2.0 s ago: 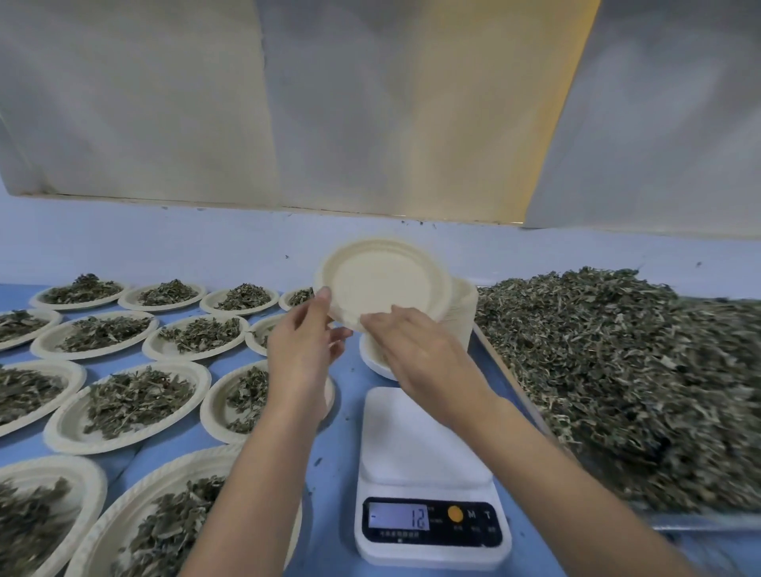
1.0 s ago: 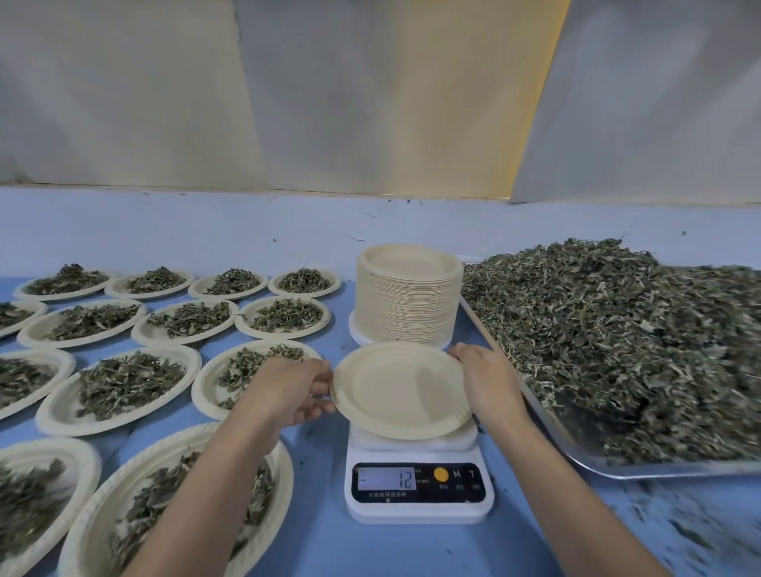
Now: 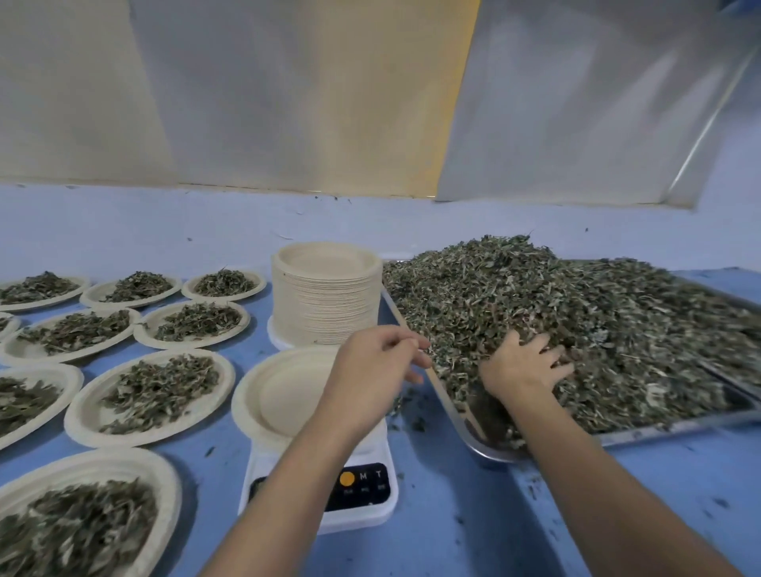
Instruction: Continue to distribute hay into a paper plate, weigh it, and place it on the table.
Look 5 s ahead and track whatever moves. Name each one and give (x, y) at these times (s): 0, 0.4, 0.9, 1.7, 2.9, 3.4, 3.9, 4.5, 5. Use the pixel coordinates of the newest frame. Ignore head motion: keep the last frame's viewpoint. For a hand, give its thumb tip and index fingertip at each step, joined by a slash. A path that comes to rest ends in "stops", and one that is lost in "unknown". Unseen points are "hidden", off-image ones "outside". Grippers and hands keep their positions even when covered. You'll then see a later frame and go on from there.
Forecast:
handful of dried hay: hidden hidden hidden (334, 318) (323, 347) (336, 323) (333, 310) (330, 309) (357, 300)
left hand: (408, 340)/(434, 345) (372, 341)/(397, 344) (353, 333)/(376, 333) (254, 317)/(273, 312) (241, 314)/(260, 301) (244, 316)/(266, 306) (285, 293)/(296, 282) (308, 310)/(308, 291) (309, 327)/(309, 311)
right hand: (485, 362)/(514, 340) (429, 335)/(440, 313) (439, 349)/(441, 341) (341, 285)/(333, 282) (298, 326)/(315, 318) (329, 297)/(328, 292) (324, 286)/(327, 278) (323, 287)/(326, 280) (341, 284)/(346, 276)

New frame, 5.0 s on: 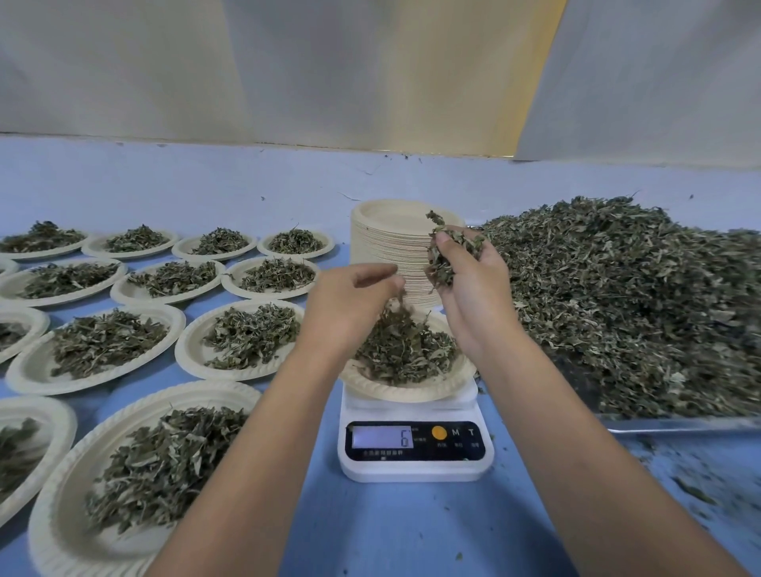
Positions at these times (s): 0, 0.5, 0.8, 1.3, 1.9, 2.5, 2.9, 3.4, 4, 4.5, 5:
handful of dried hay: (451, 253) (440, 256) (417, 273) (415, 283) (442, 278) (431, 280) (429, 277) (428, 281) (443, 281) (437, 281) (434, 282)
left hand: (402, 278)/(400, 264) (393, 253)/(405, 245) (399, 255)/(383, 215) (397, 275)/(407, 256) (395, 274)/(401, 268) (423, 274)/(423, 261) (437, 291)/(435, 268) (412, 276)/(420, 267) (397, 261)/(401, 243) (431, 286)/(436, 266) (431, 304)/(446, 262)
right hand: (434, 237)/(441, 228) (426, 240)/(429, 232) (398, 255)/(398, 240) (402, 255)/(393, 249) (439, 249)/(431, 248) (424, 250)/(415, 250) (424, 252)/(417, 253) (424, 253)/(417, 253) (436, 252)/(427, 252) (432, 250)/(423, 251) (427, 250)/(421, 252)

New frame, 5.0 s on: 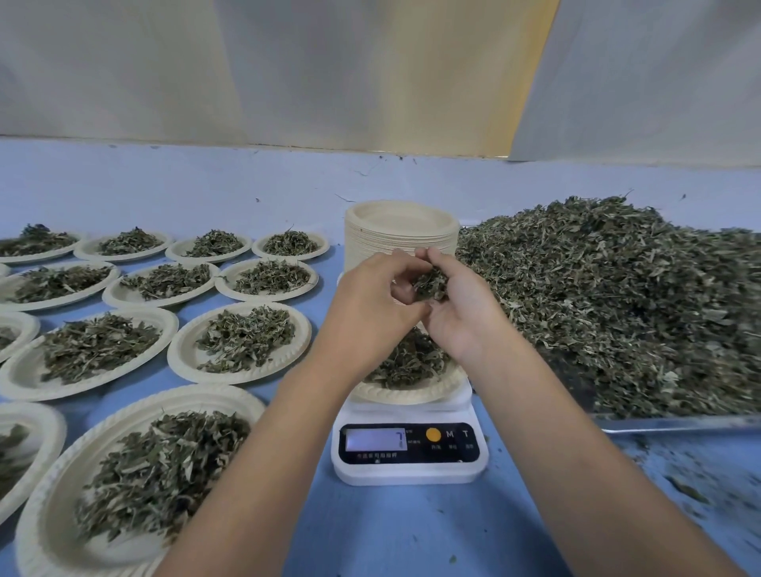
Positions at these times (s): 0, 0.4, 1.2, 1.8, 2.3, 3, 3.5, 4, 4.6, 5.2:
beige paper plate: (403, 363) (403, 363) (403, 363) (403, 363) (403, 363) (390, 346) (280, 286) (229, 237) (219, 242) (223, 244)
handful of dried hay: (428, 283) (459, 272) (532, 314) hidden hidden hidden hidden hidden hidden hidden
left hand: (425, 305)/(439, 264) (442, 290)/(456, 265) (526, 328)/(545, 327) (511, 322)/(536, 313) (342, 281)/(352, 256) (321, 339)/(306, 301) (220, 286)/(200, 260) (197, 256)/(194, 262) (215, 263)/(213, 269) (213, 259)/(209, 264)
right hand: (421, 251)/(414, 253) (447, 247)/(444, 244) (534, 285)/(525, 307) (537, 299)/(524, 298) (462, 282)/(450, 270) (440, 298)/(433, 276) (346, 297)/(338, 293) (288, 251)/(280, 249) (278, 241)/(262, 240) (277, 234)/(261, 225)

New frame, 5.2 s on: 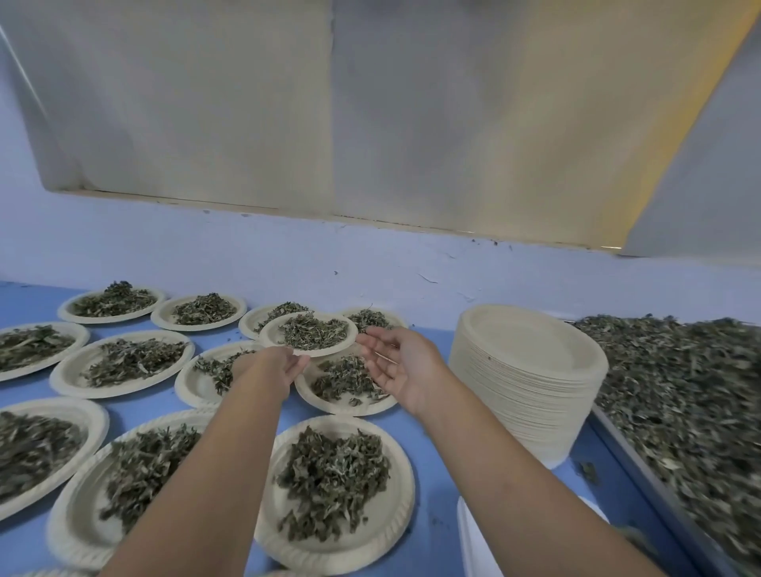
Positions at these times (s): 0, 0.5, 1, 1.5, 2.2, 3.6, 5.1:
beige paper plate: hidden (548, 343) (546, 343) (545, 344) outside outside outside
left hand: (296, 353)/(288, 353) (417, 358)/(426, 351) (448, 373)/(464, 364) (471, 350)/(478, 385) (460, 491)/outside (664, 505)/(730, 539) (606, 459)/(663, 484)
right hand: (379, 342)/(363, 332) (509, 343)/(495, 336) (534, 362)/(514, 356) (533, 428)/(513, 398) (641, 495)/(642, 532) (697, 474)/(691, 464) (738, 405)/(694, 390)

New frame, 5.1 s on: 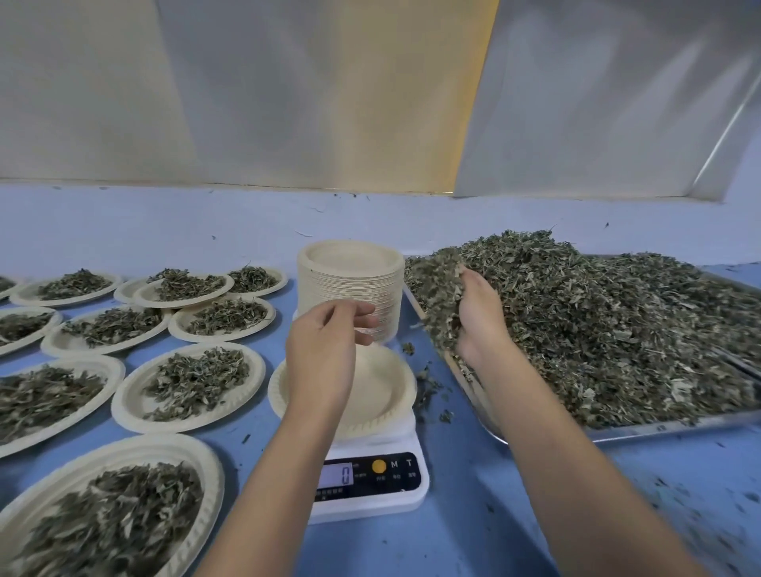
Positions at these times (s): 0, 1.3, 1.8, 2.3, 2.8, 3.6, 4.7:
handful of dried hay: (444, 306) (339, 347) (339, 351) (339, 363) (338, 368) (340, 382) (340, 382)
left hand: (343, 301)/(373, 307) (300, 319)/(308, 307) (300, 305)/(308, 292) (297, 309)/(305, 294) (297, 310)/(305, 296) (293, 312)/(300, 297) (308, 314)/(316, 294)
right hand: (462, 271)/(442, 268) (339, 304)/(335, 299) (351, 317)/(334, 305) (359, 296)/(351, 282) (347, 311)/(336, 300) (349, 301)/(336, 292) (315, 322)/(312, 298)

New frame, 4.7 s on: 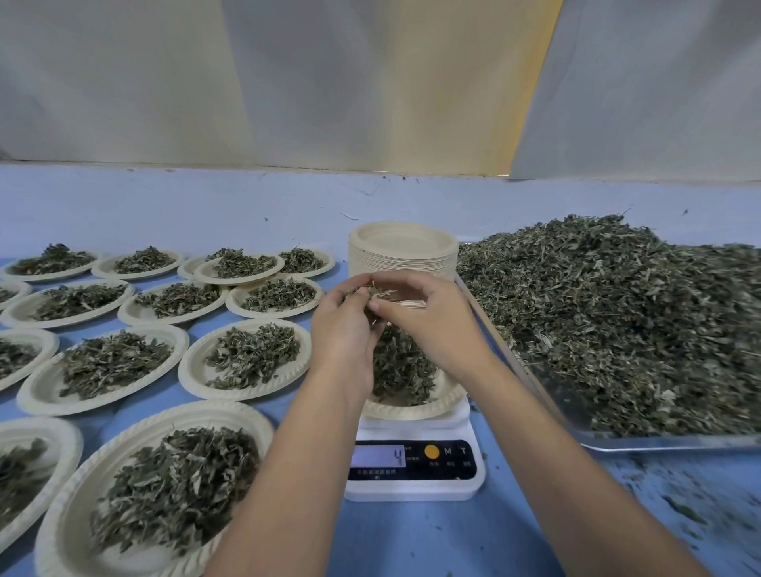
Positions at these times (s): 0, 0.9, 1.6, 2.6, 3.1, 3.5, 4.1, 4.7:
left hand: (363, 293)/(371, 273) (351, 293)/(359, 280) (372, 287)/(387, 275) (344, 289)/(360, 279) (342, 291)/(358, 278) (340, 291)/(355, 279) (341, 292)/(359, 280) (372, 280)/(387, 270)
right hand: (371, 301)/(368, 277) (405, 283)/(394, 285) (382, 310)/(376, 300) (406, 302)/(390, 289) (394, 303)/(388, 287) (405, 311)/(387, 286) (397, 296)/(392, 285) (373, 303)/(369, 279)

